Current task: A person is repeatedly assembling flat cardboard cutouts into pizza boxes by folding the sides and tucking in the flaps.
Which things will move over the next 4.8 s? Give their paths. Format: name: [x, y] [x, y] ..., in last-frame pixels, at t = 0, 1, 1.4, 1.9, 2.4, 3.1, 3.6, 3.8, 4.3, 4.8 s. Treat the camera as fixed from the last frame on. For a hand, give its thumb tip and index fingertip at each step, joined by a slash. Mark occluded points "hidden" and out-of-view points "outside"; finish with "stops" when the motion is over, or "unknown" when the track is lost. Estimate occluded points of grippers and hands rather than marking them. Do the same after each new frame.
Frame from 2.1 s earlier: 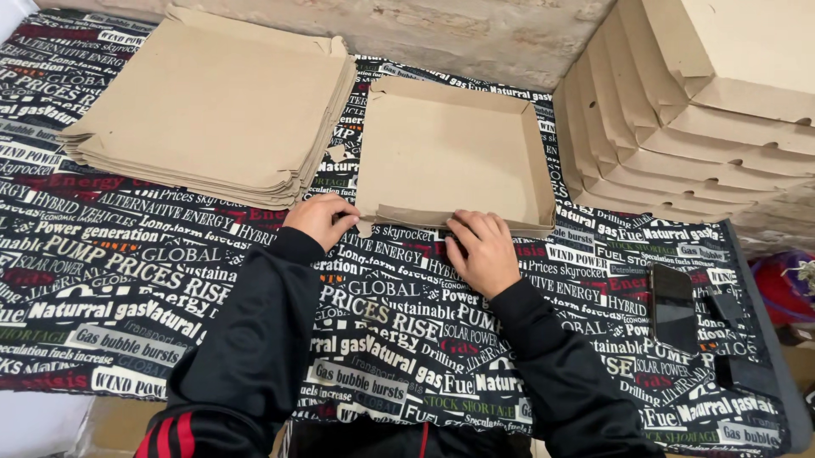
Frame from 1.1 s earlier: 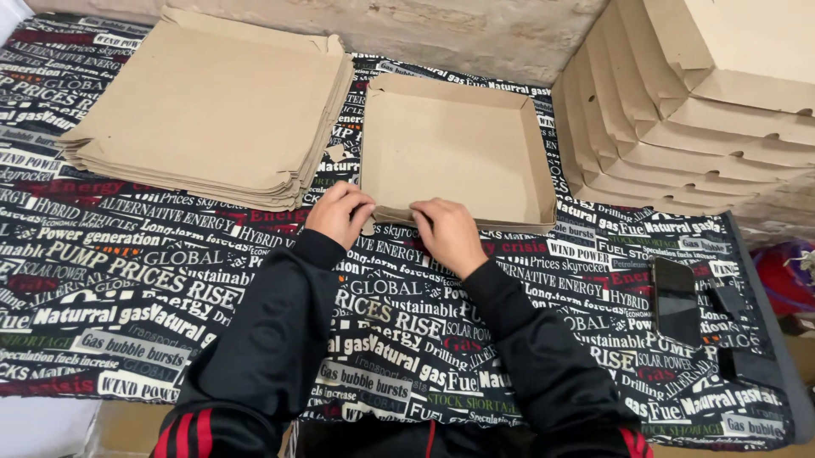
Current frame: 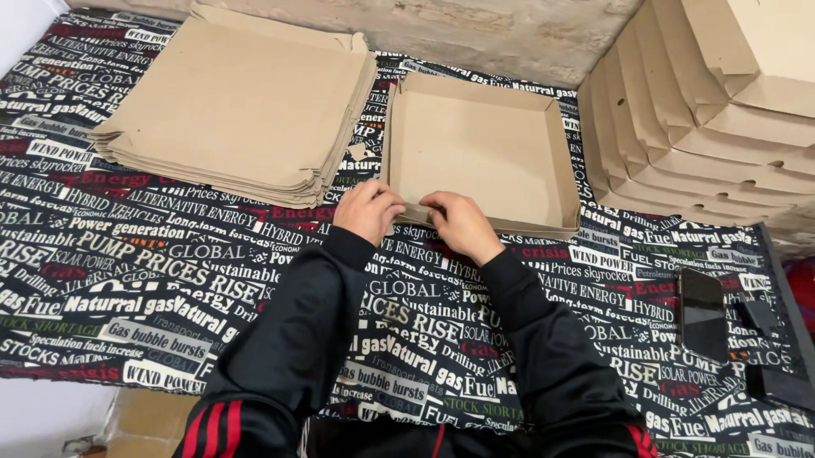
right hand: [435, 218]/[425, 208] [433, 224]/[436, 223] [429, 221]/[433, 219] [429, 218]/[431, 218] [429, 217]/[430, 217] [427, 220]/[427, 218] stops

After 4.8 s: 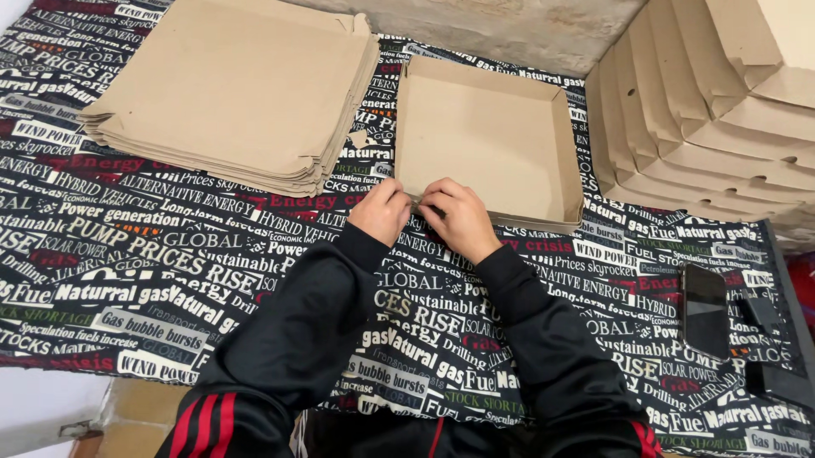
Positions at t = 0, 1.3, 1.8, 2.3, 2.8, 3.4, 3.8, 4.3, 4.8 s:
brown cardboard pizza box: [486, 142] [471, 175] [470, 148] [504, 152] stops
left hand: [409, 202]/[405, 203] [383, 196]/[396, 173] [425, 222]/[429, 210] [408, 200]/[414, 190] [400, 207]/[395, 207] [397, 209]/[393, 205] [399, 210]/[397, 208] [410, 207]/[407, 204] [406, 207]/[402, 207]
right hand: [423, 209]/[424, 206] [451, 271]/[448, 271] [524, 239]/[522, 225] [535, 242]/[521, 233] [466, 262]/[459, 231] stops

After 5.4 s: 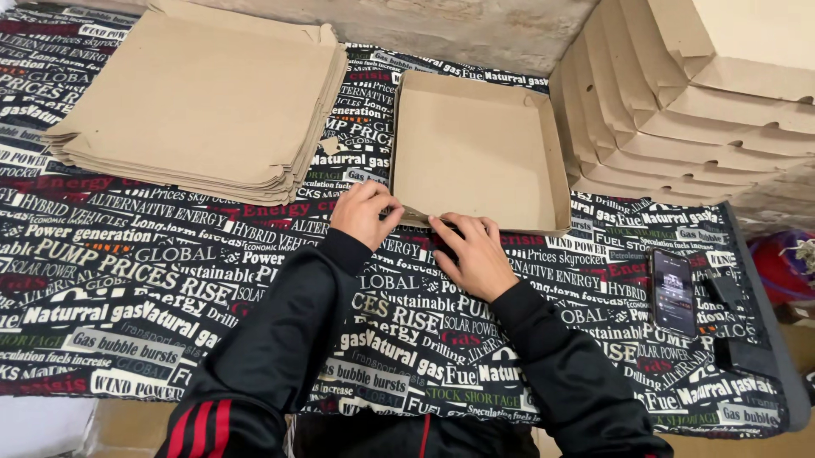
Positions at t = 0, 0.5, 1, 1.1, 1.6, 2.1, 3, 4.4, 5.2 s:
left hand: [399, 210]/[395, 210] [374, 215]/[379, 209] [365, 216]/[367, 214] [365, 215]/[368, 214] [389, 212]/[383, 209] [388, 211]/[381, 209] [397, 213]/[393, 213] [398, 213]/[386, 201] [401, 216]/[393, 212]
right hand: [436, 255]/[430, 222] [432, 244]/[427, 228] [425, 223]/[434, 227] [424, 221]/[434, 226] [423, 221]/[432, 225] [425, 221]/[432, 227] [416, 224]/[419, 224] [413, 203]/[399, 193] [423, 203]/[395, 200]

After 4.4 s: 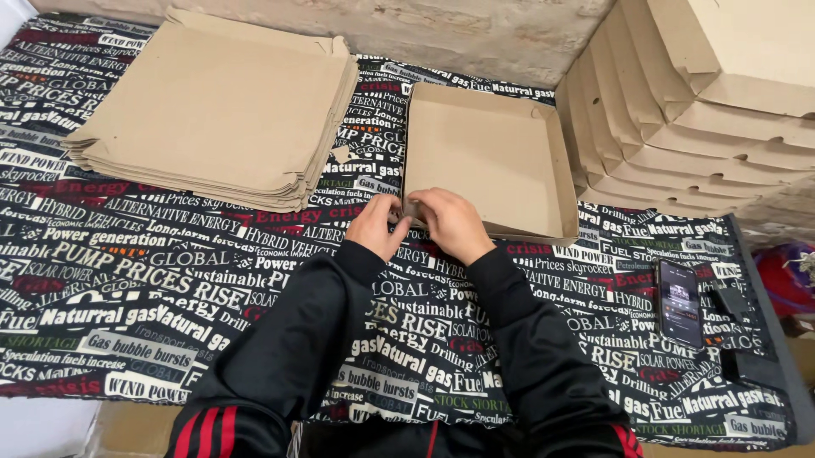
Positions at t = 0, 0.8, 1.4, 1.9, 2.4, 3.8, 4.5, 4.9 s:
brown cardboard pizza box: [488, 162] [495, 172] [487, 160] [530, 160] [504, 164] [482, 154] [477, 153] [463, 201]
left hand: [409, 220]/[398, 208] [412, 223]/[404, 219] [412, 224]/[406, 222] [412, 224]/[406, 223] [413, 224]/[403, 202] [403, 218]/[397, 205] [402, 218]/[393, 196] [356, 182]/[358, 193]
right hand: [424, 210]/[411, 201] [436, 211]/[408, 208] [552, 189]/[533, 173] [652, 173]/[685, 141] [581, 236]/[600, 208] [563, 211]/[565, 204] [547, 217]/[564, 212] [581, 215]/[565, 227]

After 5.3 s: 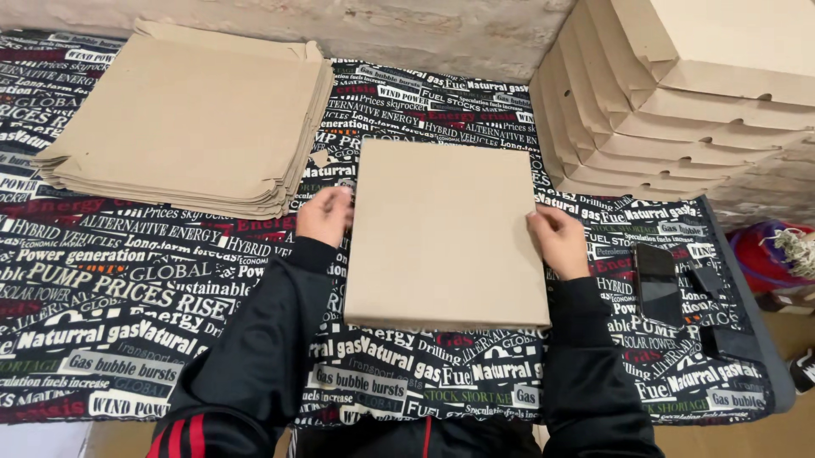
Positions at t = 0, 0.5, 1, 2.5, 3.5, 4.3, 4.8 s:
brown cardboard pizza box: [446, 229] [440, 257] [440, 262] [443, 243] outside outside outside
left hand: [341, 191]/[348, 192] [334, 190]/[339, 195] [356, 200]/[346, 178] [362, 217]/[346, 188] [318, 186]/[324, 181] [336, 199]/[336, 188] [340, 199]/[341, 187]
right hand: [533, 216]/[536, 211] [541, 218]/[532, 212] [524, 209]/[533, 180] [526, 222]/[537, 203] [770, 161]/outside outside [771, 82]/outside

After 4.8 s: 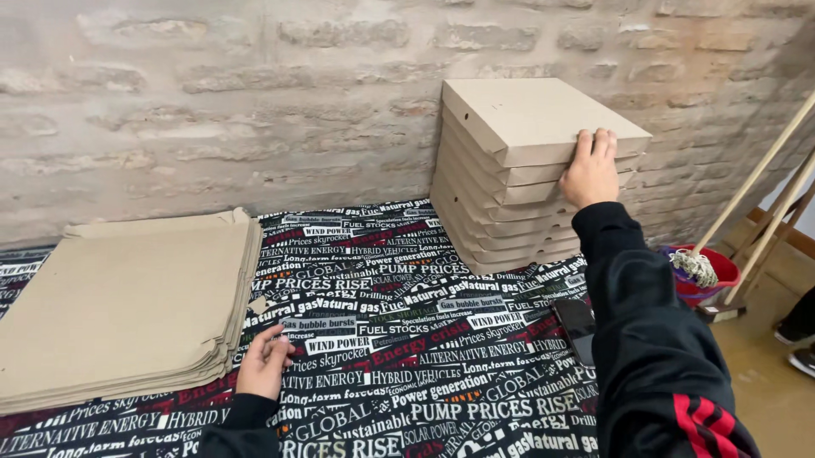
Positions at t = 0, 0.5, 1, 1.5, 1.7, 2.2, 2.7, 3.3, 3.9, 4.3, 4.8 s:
brown cardboard pizza box: [537, 118] [545, 118] [543, 121] [533, 122] [531, 123] [439, 155] stops
flat cardboard box cutout: [127, 302] [127, 302] [127, 302] [127, 302] [127, 302] [127, 302] [127, 302] [127, 302] [127, 302] [123, 292] [210, 316]
left hand: [281, 341]/[280, 329] [284, 343]/[284, 331] [289, 343]/[288, 331] [293, 343]/[293, 332] [293, 342]/[293, 332] [249, 337]/[241, 328] [204, 354]/[191, 347] [206, 354]/[193, 348] [203, 351]/[196, 348] [200, 340]/[196, 340] [344, 344]/[340, 342]
right hand: [573, 170]/[581, 135] [544, 153]/[582, 147] [499, 162]/[536, 136] [509, 162]/[541, 135] [506, 164]/[539, 135] [374, 345]/[379, 317] [369, 376]/[368, 358] [367, 381]/[366, 363] [367, 381]/[365, 363] [365, 383]/[365, 363] [360, 378]/[368, 326]

